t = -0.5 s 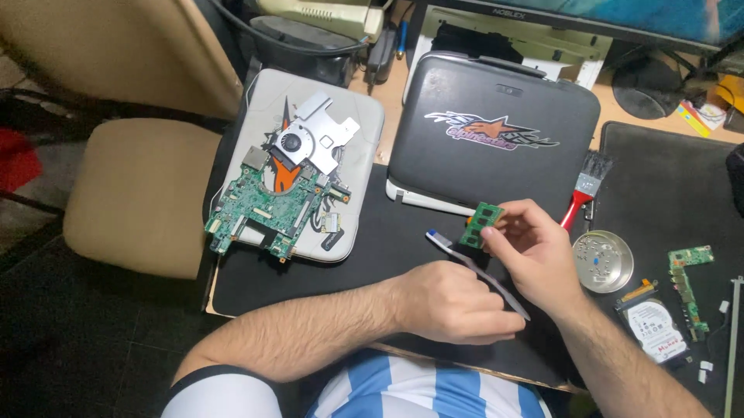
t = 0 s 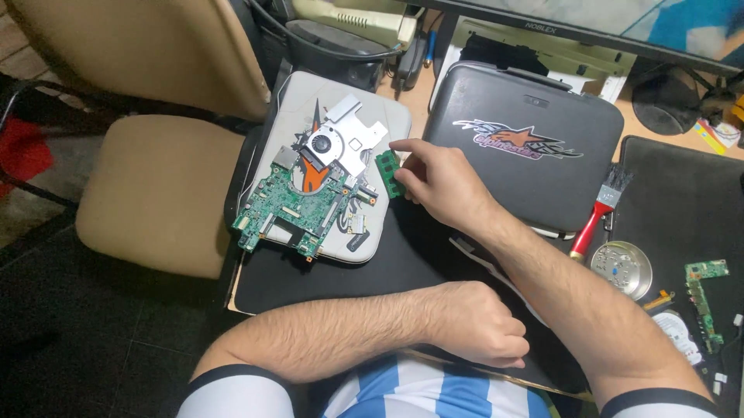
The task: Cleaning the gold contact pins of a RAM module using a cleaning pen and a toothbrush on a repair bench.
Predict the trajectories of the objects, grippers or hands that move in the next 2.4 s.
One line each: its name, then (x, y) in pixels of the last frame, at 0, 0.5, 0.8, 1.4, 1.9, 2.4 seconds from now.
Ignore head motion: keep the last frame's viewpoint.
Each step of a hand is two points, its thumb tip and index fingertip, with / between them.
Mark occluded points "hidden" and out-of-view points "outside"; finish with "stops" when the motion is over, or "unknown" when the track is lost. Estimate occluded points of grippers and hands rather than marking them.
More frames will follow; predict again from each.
green RAM module: (391, 173) (375, 170) stops
left hand: (525, 362)/(496, 344) (528, 348)/(497, 332) (533, 337)/(522, 332) (551, 345)/(517, 329) (526, 298)/(519, 313) (535, 289)/(545, 287)
right hand: (401, 174)/(390, 150) (388, 177)/(389, 157) (444, 266)/(469, 275) (564, 355)/(569, 377) (589, 329)/(590, 318) (550, 322)/(557, 320)

